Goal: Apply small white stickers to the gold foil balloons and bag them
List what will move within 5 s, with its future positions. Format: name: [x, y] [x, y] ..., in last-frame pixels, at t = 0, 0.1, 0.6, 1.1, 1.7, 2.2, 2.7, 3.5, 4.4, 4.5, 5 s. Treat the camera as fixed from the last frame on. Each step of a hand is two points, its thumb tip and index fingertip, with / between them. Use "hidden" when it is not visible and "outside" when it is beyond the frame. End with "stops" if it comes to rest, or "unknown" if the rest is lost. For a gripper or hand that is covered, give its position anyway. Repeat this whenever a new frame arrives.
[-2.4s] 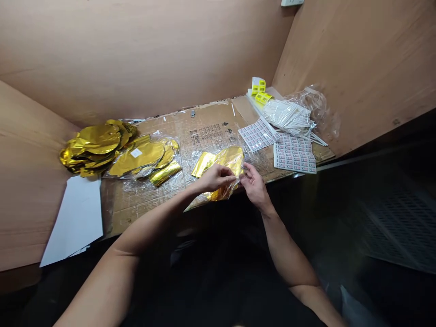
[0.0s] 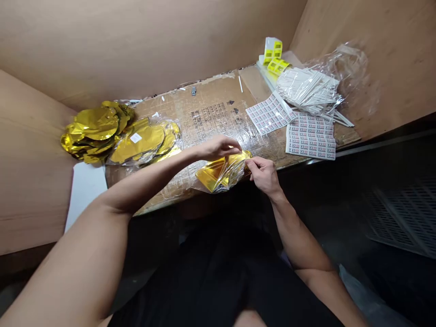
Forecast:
folded stack of gold foil balloons: [223, 171] [229, 161] [224, 153] [218, 159] [222, 163] [215, 156] [222, 157] [218, 158] [228, 166] [228, 167] [235, 166]
clear plastic bag: [227, 171] [232, 161] [224, 153] [218, 160] [222, 164] [220, 158] [223, 159] [220, 159] [243, 174] [233, 172] [252, 181]
left hand: [239, 158]/[233, 156] [238, 162]/[234, 150] [199, 130]/[198, 140] [192, 152]/[189, 158] [217, 187]/[216, 171] [194, 122]/[195, 133] [221, 178]/[221, 169] [217, 180]/[215, 176] [224, 171]/[218, 171] [231, 164]/[230, 165] [235, 162]/[232, 164]
right hand: [246, 160]/[246, 170] [250, 151]/[250, 165] [228, 130]/[229, 111] [235, 170]/[232, 166] [248, 155]/[252, 160] [252, 146]/[254, 136] [241, 174]/[242, 173] [229, 175]/[227, 175] [272, 186]/[270, 187] [248, 166]/[256, 166] [289, 189]/[288, 199]

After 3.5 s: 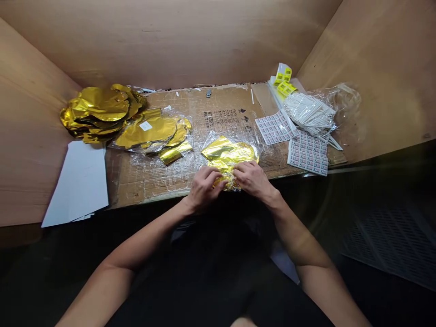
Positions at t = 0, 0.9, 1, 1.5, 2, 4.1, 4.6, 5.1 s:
folded stack of gold foil balloons: [229, 158] [234, 168] [235, 169] [244, 168] [241, 171] [260, 107] [220, 158] [218, 157]
clear plastic bag: [230, 160] [250, 176] [240, 173] [256, 185] [248, 181] hidden hidden hidden
left hand: [226, 178]/[223, 175] [233, 171]/[226, 170] [240, 166]/[237, 167] [243, 165]/[238, 166] [235, 145]/[232, 146] unknown
right hand: [236, 175]/[233, 175] [277, 190]/[273, 191] [257, 170]/[263, 171] [288, 197]/[285, 206] [268, 195]/[259, 190] [263, 111]/[263, 106] [230, 172]/[218, 164] [232, 178]/[229, 163]

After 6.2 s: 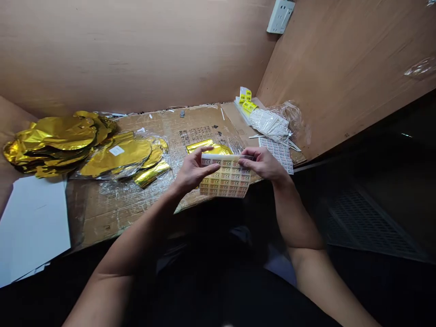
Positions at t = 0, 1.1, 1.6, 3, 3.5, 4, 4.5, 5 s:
folded stack of gold foil balloons: [213, 150] [213, 150] [213, 150] [213, 150] [213, 150] [213, 150] [204, 163] [212, 168]
sheet of small white stickers: [225, 176] [201, 209] [203, 210] [199, 219] [199, 219] [202, 202] [203, 216] [193, 206]
left hand: [220, 167]/[214, 151] [193, 193]/[187, 191] [195, 194]/[187, 194] [191, 194]/[187, 197] [191, 192]/[187, 196] [193, 192]/[192, 194] [199, 196]/[198, 197] [194, 182]/[191, 184]
right hand: [238, 162]/[241, 163] [216, 188]/[221, 189] [217, 188]/[221, 194] [214, 196]/[216, 197] [215, 195]/[211, 194] [218, 167]/[218, 168] [219, 156]/[223, 149] [231, 169]/[237, 172]

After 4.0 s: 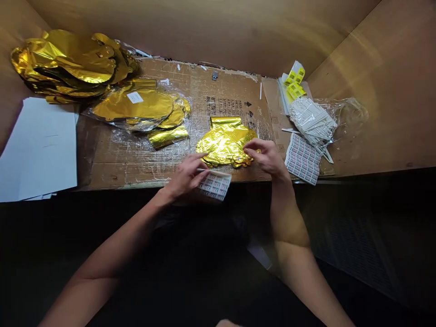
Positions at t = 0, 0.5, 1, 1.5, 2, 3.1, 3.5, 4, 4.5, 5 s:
folded stack of gold foil balloons: [226, 143] [227, 144] [233, 152] [232, 155] [235, 155] [227, 150] [224, 149] [242, 145] stops
sheet of small white stickers: [215, 184] [210, 197] [203, 184] [211, 195] [205, 194] [207, 176] [204, 184] [215, 170] [225, 179] [223, 190]
left hand: [208, 171]/[206, 172] [212, 176]/[210, 176] [210, 160]/[206, 161] [215, 179]/[212, 179] [219, 176]/[216, 178] [207, 151]/[204, 153] [204, 161]/[202, 162] [215, 151]/[206, 151] [218, 159]/[210, 164] [216, 155]/[205, 167]
right hand: [243, 153]/[242, 154] [243, 141]/[249, 134] [251, 159]/[255, 164] [239, 153]/[245, 160] [291, 109]/[287, 114] unknown

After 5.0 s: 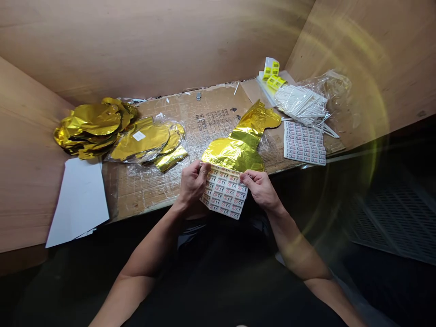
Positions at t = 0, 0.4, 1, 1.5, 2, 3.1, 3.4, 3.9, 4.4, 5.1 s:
folded stack of gold foil balloons: [238, 148] [238, 148] [238, 148] [238, 148] [238, 148] [238, 148] [238, 148] [238, 148] [235, 156] [229, 146]
sheet of small white stickers: [225, 192] [222, 184] [212, 183] [213, 181] [213, 182] [211, 186] [197, 196] [196, 197] [203, 198] [214, 185]
left hand: [210, 162]/[205, 175] [218, 155]/[211, 165] [211, 157]/[208, 164] [213, 160]/[213, 163] [212, 160]/[205, 153] [214, 171]/[217, 164] [209, 182]/[213, 177] [208, 184]/[211, 181] [214, 183]/[217, 177] [217, 168]/[216, 160]
right hand: [239, 174]/[242, 186] [236, 171]/[236, 172] [218, 169]/[225, 175] [213, 163]/[220, 167] [214, 158]/[221, 163] [225, 153]/[227, 158] [234, 164]/[238, 168] [229, 165]/[233, 165] [257, 119]/[261, 131] [222, 163]/[218, 165]

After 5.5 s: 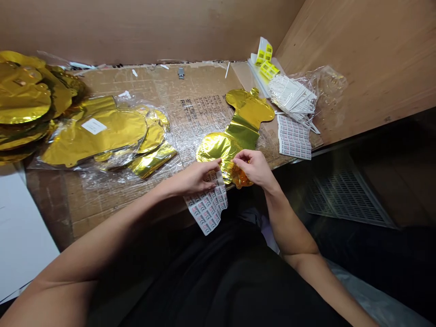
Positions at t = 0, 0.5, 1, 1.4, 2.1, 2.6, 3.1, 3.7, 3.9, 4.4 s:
sheet of small white stickers: [206, 202] [206, 208] [219, 193] [220, 185] [202, 204] [207, 212] [216, 181] [217, 180] [206, 197] [204, 201]
left hand: [215, 184]/[222, 173] [216, 187]/[230, 170] [222, 176]/[220, 166] [219, 165]/[215, 158] [211, 184]/[223, 168] [216, 192]/[232, 173] [216, 163]/[212, 154] [215, 160]/[210, 153] [214, 179]/[224, 164] [213, 183]/[228, 163]
right hand: [232, 159]/[233, 163] [231, 161]/[234, 165] [278, 105]/[273, 108] [232, 165]/[226, 163] [230, 163]/[234, 166] [232, 155]/[237, 163] [235, 163]/[229, 162] [240, 168]/[237, 169] [238, 159]/[238, 162] [233, 163]/[236, 166]

